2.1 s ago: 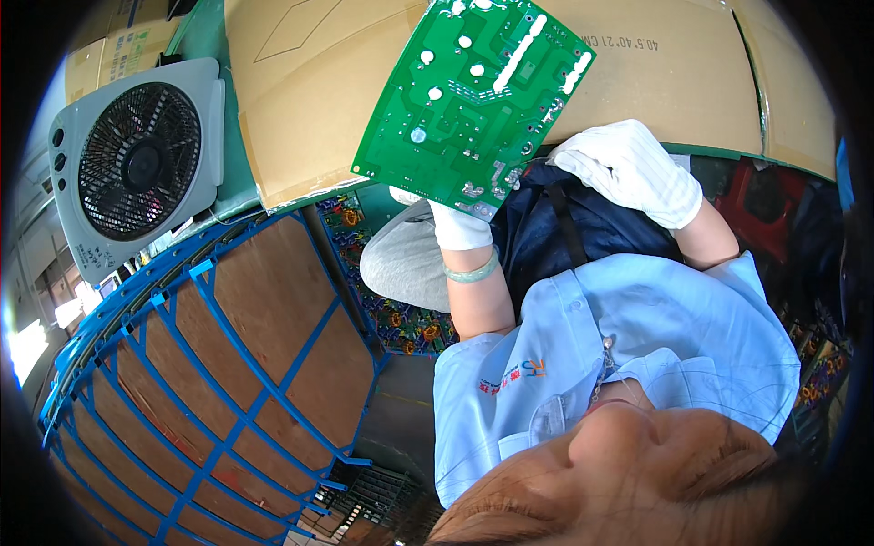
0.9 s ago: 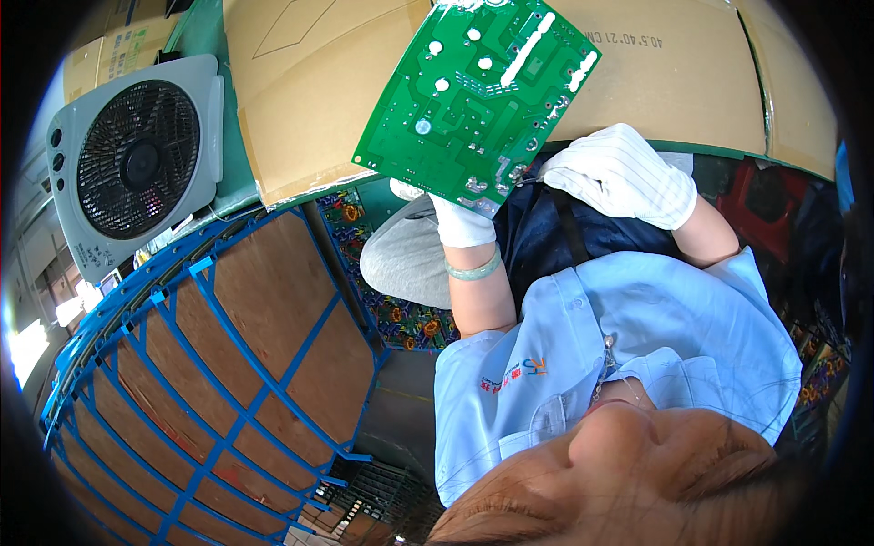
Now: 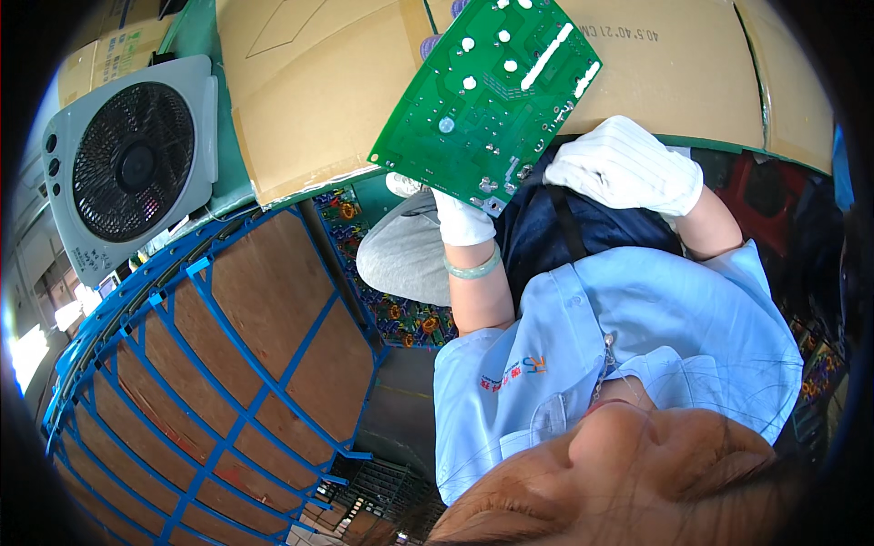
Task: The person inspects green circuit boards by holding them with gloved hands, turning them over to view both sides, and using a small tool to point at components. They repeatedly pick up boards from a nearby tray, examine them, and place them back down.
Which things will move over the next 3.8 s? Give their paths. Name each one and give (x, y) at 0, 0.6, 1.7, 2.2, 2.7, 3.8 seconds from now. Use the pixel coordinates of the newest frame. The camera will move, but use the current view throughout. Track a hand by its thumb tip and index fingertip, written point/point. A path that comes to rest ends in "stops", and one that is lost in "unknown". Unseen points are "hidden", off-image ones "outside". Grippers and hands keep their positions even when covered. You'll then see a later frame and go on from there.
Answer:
small metal blade tool: (532, 177) (535, 178) (526, 173) (522, 170) (517, 166) (508, 175)
right hand: (557, 181)/(583, 178) (555, 180)/(580, 177) (561, 192)/(557, 182) (549, 196)/(562, 176) (556, 173)/(522, 148) (539, 174)/(515, 160)

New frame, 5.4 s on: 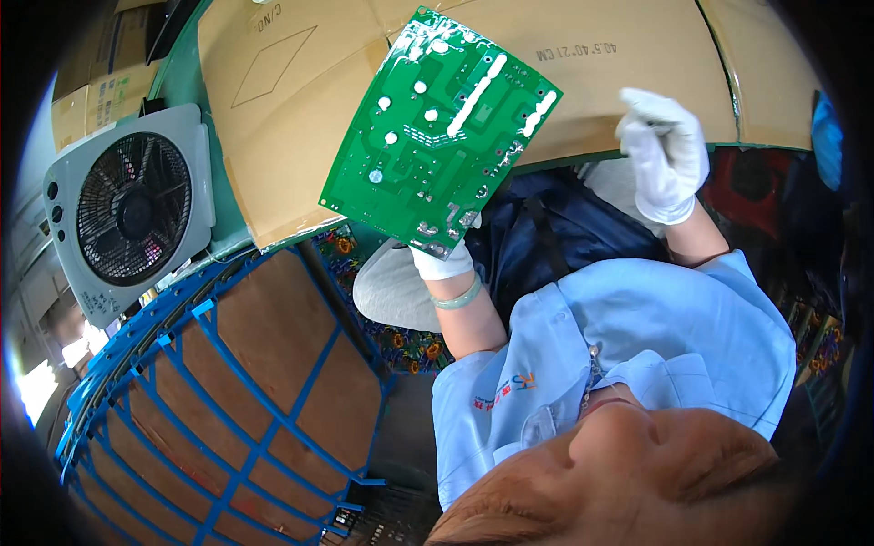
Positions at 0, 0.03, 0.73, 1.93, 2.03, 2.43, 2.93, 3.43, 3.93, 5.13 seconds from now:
green circuit board: (440, 132) (439, 132) (442, 137) (372, 183) (346, 259) (406, 302) (406, 259) (413, 260) (416, 265) hidden
small metal blade tool: hidden hidden (631, 97) (664, 51) (668, 48) hidden hidden hidden hidden hidden
left hand: (401, 166)/(430, 143) (402, 167)/(431, 143) (400, 171)/(428, 147) (363, 258)/(363, 215) (368, 322)/(355, 278) (412, 288)/(413, 287) (410, 234)/(408, 250) (414, 233)/(413, 250) (418, 240)/(415, 259) (385, 171)/(378, 154)
right hand: (615, 136)/(620, 105) (633, 120)/(644, 88) (603, 106)/(610, 76) (647, 66)/(644, 49) (652, 64)/(648, 50) (665, 35)/(662, 23) (675, 44)/(683, 28) (604, 55)/(599, 25) (609, 22)/outside unknown

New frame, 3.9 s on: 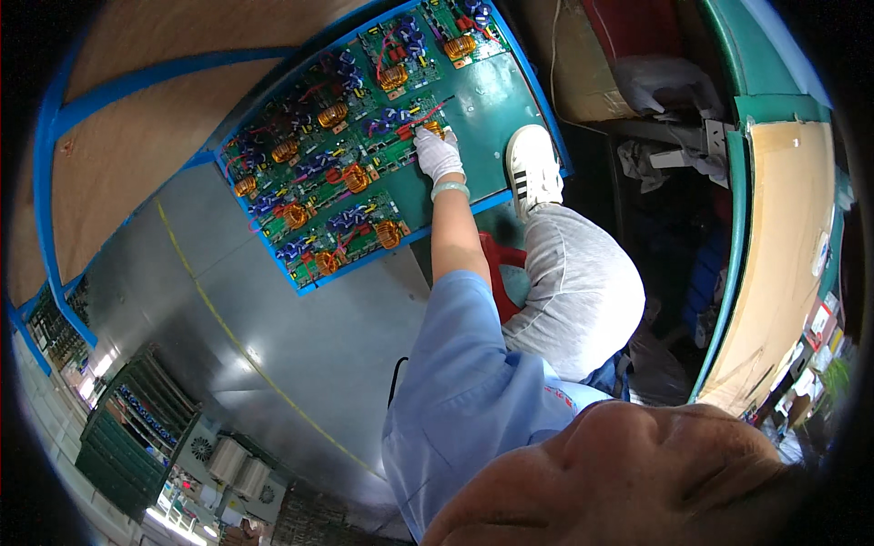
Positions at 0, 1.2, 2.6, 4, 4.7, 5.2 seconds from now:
green circuit board: (741, 455) (741, 455) (725, 469) (713, 463) stops
left hand: (447, 131)/(416, 128) (755, 369)/(762, 353) (747, 409)/(784, 384) (716, 431)/(751, 403) (782, 393)/(781, 369) (724, 461)/(763, 433)
right hand: (720, 421)/(735, 414) (741, 440)/(747, 437) (690, 500)/(726, 457) stops

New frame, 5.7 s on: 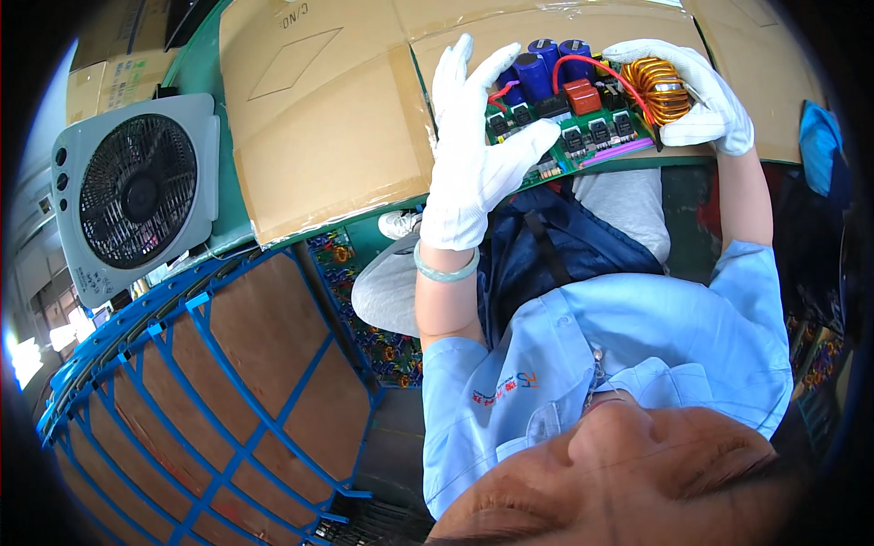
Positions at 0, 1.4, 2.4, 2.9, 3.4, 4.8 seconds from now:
green circuit board: (578, 117) (577, 114) (577, 131) (579, 120) (560, 76) (544, 111)
left hand: (550, 128)/(512, 55) (436, 117)/(425, 106) (471, 136)/(460, 119) (466, 165)/(457, 150) (564, 151)/(556, 110) (507, 128)/(506, 102)
right hand: (665, 141)/(614, 54) (664, 139)/(614, 56) (659, 174)/(624, 105) (645, 172)/(642, 113) (637, 114)/(616, 83) (623, 92)/(609, 81)

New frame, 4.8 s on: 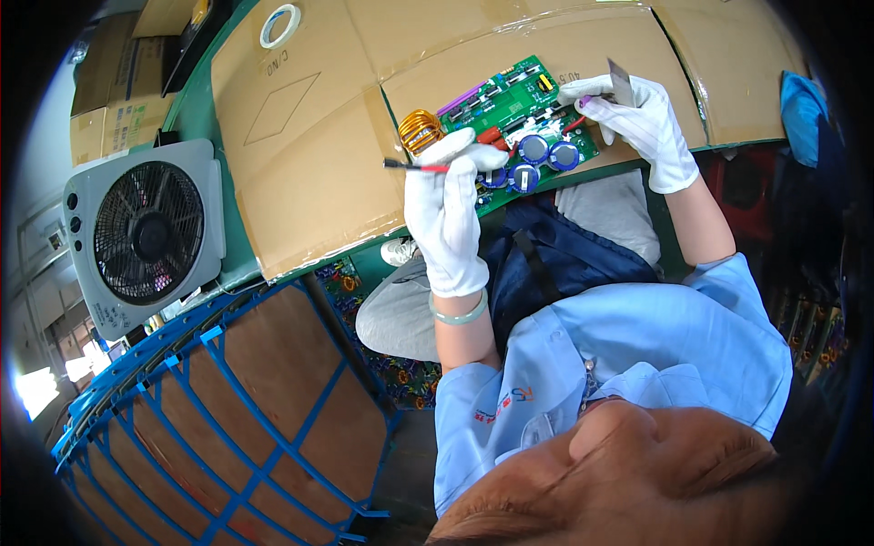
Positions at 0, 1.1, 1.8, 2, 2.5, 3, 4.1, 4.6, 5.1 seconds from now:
green circuit board: (503, 136) (490, 140) (499, 148) (494, 150) (497, 147) (501, 146) (499, 127) (499, 125) (494, 117)
small metal blade tool: (621, 86) (625, 70) (447, 91) (443, 95) (451, 54) (474, 85) (492, 51) (491, 46) (491, 34)
left hand: (464, 160)/(462, 135) (479, 206)/(477, 181) (555, 179)/(524, 142) (554, 178)/(521, 144) (547, 176)/(519, 145) (533, 170)/(484, 137) (512, 151)/(463, 117) (511, 149)/(461, 117) (512, 142)/(460, 106)
right hand: (581, 103)/(567, 94) (592, 89)/(576, 74) (473, 115)/(458, 95) (466, 116)/(461, 92) (468, 85)/(464, 64) (496, 102)/(518, 71) (513, 73)/(535, 47) (508, 64)/(526, 43) (504, 48)/(534, 38)

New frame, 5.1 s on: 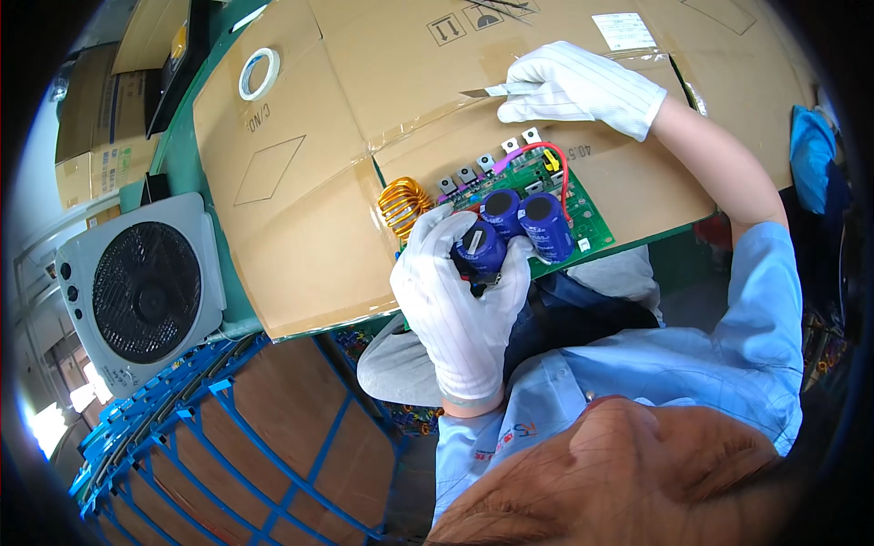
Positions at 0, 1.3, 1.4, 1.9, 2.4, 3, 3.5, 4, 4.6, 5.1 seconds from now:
green circuit board: (498, 218) (497, 216) (493, 209) (491, 204) (496, 215) (496, 236) (500, 231) (503, 230) (502, 233) (497, 237)
small metal blade tool: (492, 91) (466, 145) (491, 120) (511, 103) (531, 86) (584, 184) (614, 263) (617, 255) (616, 256) (611, 258)
left hand: (516, 240)/(462, 214) (479, 241)/(444, 217) (467, 232)/(435, 210) (465, 214)/(431, 194) (485, 229)/(449, 206) (529, 314)/(516, 305) (540, 335)/(548, 317) (560, 337)/(575, 319) (556, 338)/(569, 321) (546, 345)/(563, 333)
right hand: (507, 112)/(539, 93) (506, 170)/(507, 143) (524, 178)/(526, 147) (523, 158)/(540, 138) (522, 133)/(533, 120) (587, 299)/(576, 248) (578, 269)/(575, 226) (580, 269)/(580, 223) (578, 267)/(577, 224) (573, 270)/(572, 228)

